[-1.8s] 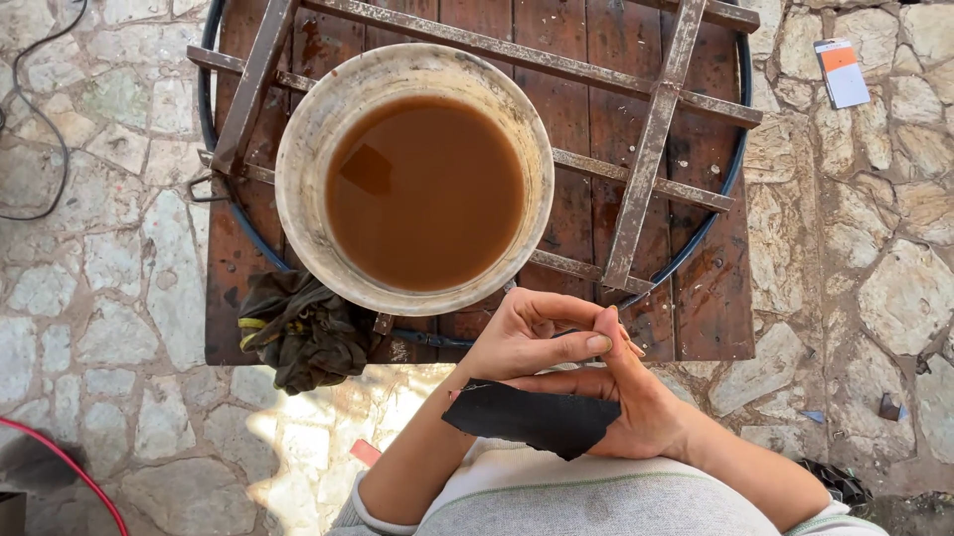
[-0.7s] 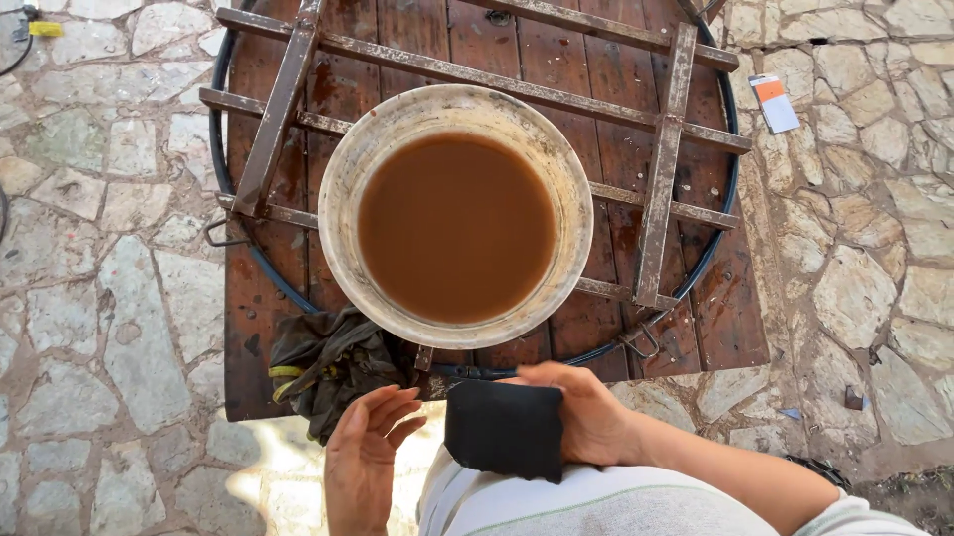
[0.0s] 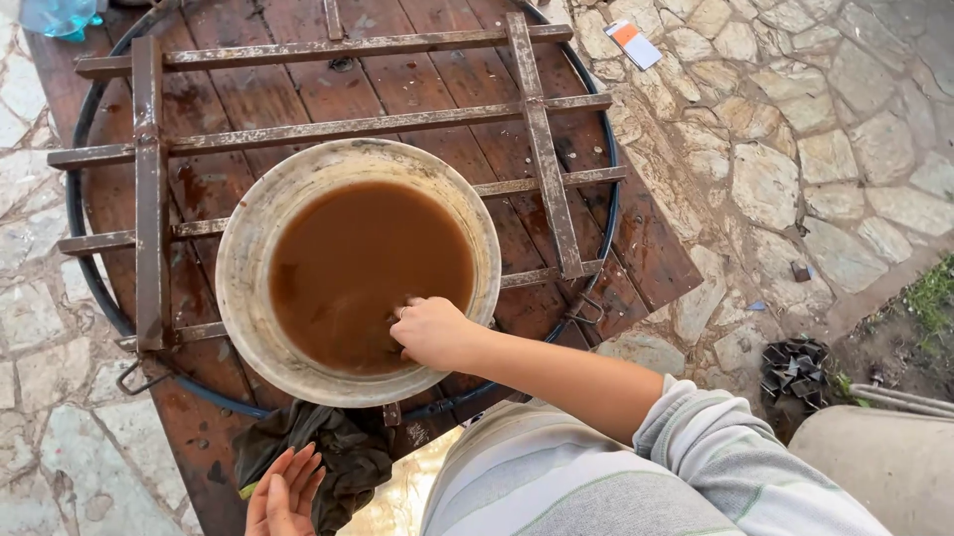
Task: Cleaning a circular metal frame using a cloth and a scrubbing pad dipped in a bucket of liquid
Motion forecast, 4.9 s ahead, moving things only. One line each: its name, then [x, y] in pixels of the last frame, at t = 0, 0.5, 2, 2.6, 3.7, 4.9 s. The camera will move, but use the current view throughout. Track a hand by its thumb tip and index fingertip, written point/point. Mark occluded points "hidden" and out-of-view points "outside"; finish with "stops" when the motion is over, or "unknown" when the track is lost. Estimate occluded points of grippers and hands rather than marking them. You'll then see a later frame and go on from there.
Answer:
black sandpaper scrubbing pad: [400, 331] [480, 198] [729, 189] [741, 185] [709, 198] [716, 186]
left hand: [273, 475]/[289, 451] [373, 437]/[378, 414] [605, 283]/[608, 289] [593, 285]/[597, 285] [600, 274]/[594, 269] [625, 282]/[610, 268]
right hand: [403, 359]/[410, 344] [524, 200]/[521, 201] [753, 176]/[737, 180] [759, 168]/[750, 176] [728, 179]/[714, 186] [741, 165]/[721, 175]

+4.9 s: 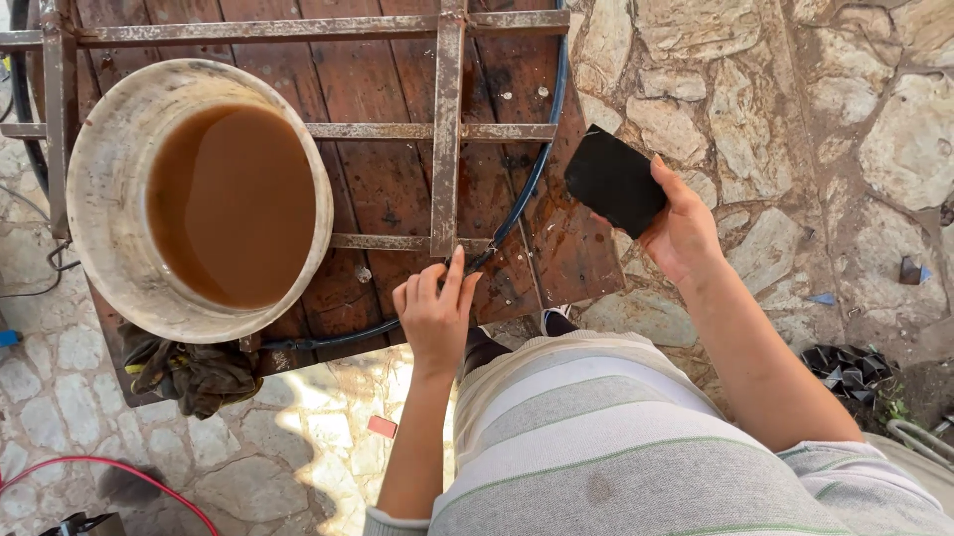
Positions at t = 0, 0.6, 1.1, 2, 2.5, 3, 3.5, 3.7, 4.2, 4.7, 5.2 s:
black sandpaper scrubbing pad: [616, 180] [525, 182] [505, 196] [509, 206] [501, 202] [506, 198] [503, 204] [507, 168] [517, 167] [509, 179] [501, 196]
left hand: [478, 273]/[460, 254] [316, 361]/[294, 355] [211, 337]/[179, 338] [202, 337]/[192, 339] [201, 335]/[192, 340] [224, 311]/[192, 338] [230, 309]/[191, 341] [227, 313]/[193, 341] [234, 306]/[192, 344] [212, 323]/[186, 338] [394, 328]/[343, 334]
right hand: [655, 158]/[630, 167] [519, 229]/[515, 192] [500, 242]/[494, 209] [517, 255]/[505, 216] [518, 244]/[499, 211] [500, 240]/[505, 202] [498, 250]/[500, 210] [494, 210]/[508, 176] [508, 200]/[518, 172] [513, 221]/[508, 189] [520, 244]/[501, 202]

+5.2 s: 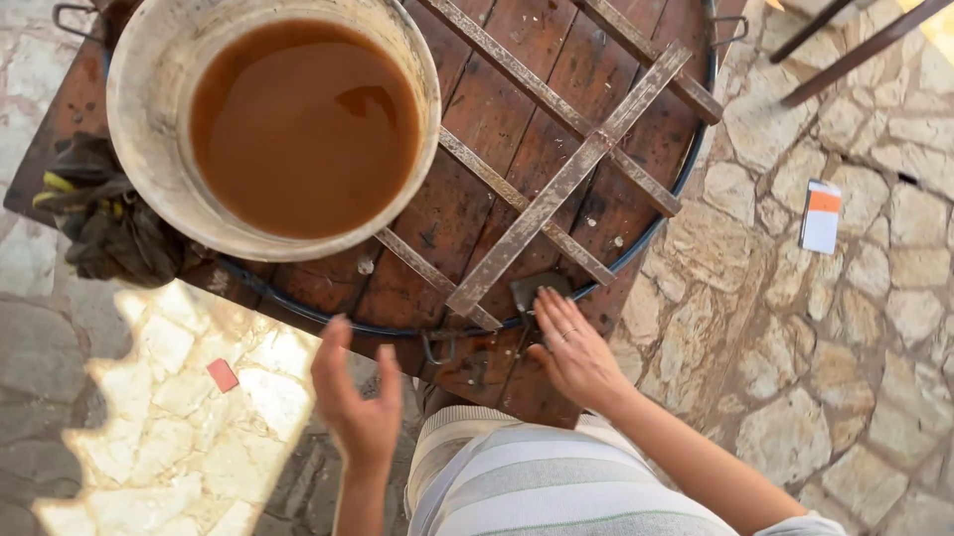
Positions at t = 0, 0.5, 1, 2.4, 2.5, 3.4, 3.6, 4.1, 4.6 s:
black sandpaper scrubbing pad: [541, 296] [524, 293] [529, 296] [542, 309] [547, 304] [535, 302] [559, 311] [561, 303] [551, 301]
left hand: [381, 348]/[337, 325] [590, 334]/[538, 287] [535, 332]/[544, 295] [580, 327]/[552, 304] [577, 330]/[560, 301] [580, 310]/[540, 298] [588, 308]/[546, 321] [595, 288]/[553, 310] [578, 290]/[545, 313]
right hand: [529, 347]/[535, 300] [753, 345]/[737, 306] [760, 320]/[746, 282] [560, 102]/[536, 63] [543, 107]/[528, 63] [534, 131]/[524, 82] [534, 134]/[524, 85] [534, 136]/[521, 91] [541, 141]/[521, 102]

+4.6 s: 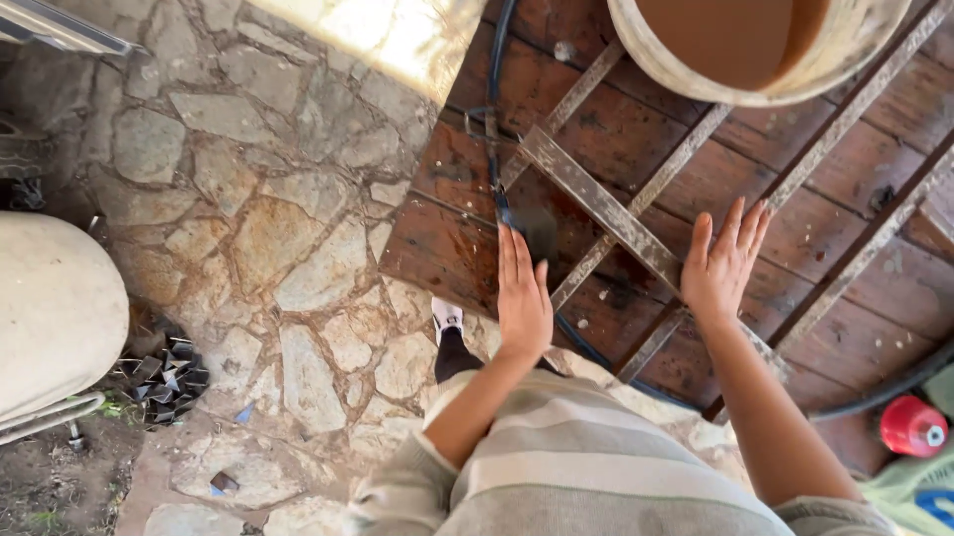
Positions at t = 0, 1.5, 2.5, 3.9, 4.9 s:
black sandpaper scrubbing pad: [529, 235] [537, 261] [531, 227] [525, 230] [530, 242]
left hand: [542, 264]/[516, 230] [541, 288]/[528, 252] [533, 251]/[516, 217] [533, 253]/[515, 220] [532, 268]/[514, 235]

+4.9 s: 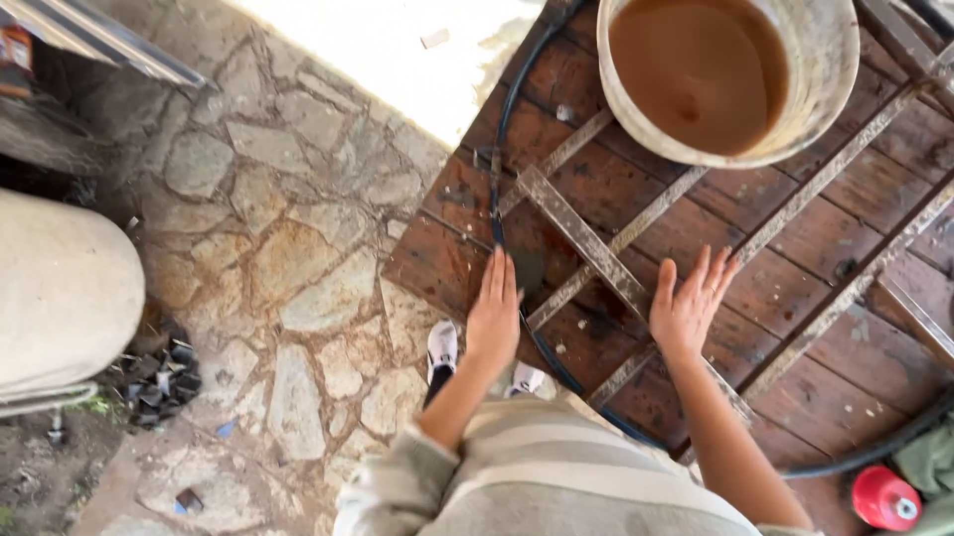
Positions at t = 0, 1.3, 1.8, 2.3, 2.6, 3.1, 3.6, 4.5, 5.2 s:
black sandpaper scrubbing pad: [520, 268] [520, 265] [517, 267] [516, 249] [516, 250] [517, 279] [528, 273] [519, 275] hidden
left hand: [520, 293]/[507, 260] [520, 284]/[507, 251] [519, 292]/[508, 260] [516, 269]/[504, 236] [518, 270]/[508, 238] [513, 301]/[506, 268] [530, 291]/[524, 257] [512, 282]/[515, 259] unknown
right hand: [665, 266]/[706, 249] [668, 265]/[708, 252] [671, 266]/[707, 252] [670, 265]/[708, 251] [674, 266]/[712, 255] [676, 267]/[716, 255] [671, 265]/[709, 250] [686, 264]/[732, 254] outside

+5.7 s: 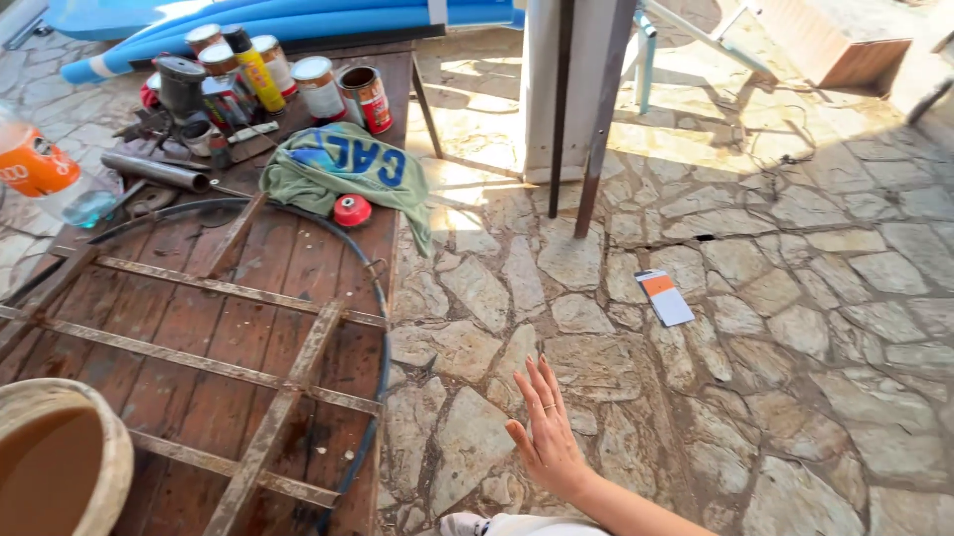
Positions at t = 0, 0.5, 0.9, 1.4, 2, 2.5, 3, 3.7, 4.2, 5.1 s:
black sandpaper scrubbing pad: hidden outside outside outside outside outside outside outside outside [2, 524]
right hand: [510, 424]/[515, 374] [682, 516]/[687, 464] outside/[669, 489] outside outside outside/[391, 524] outside/[401, 516] outside/[376, 533] outside [21, 523]/[19, 498]

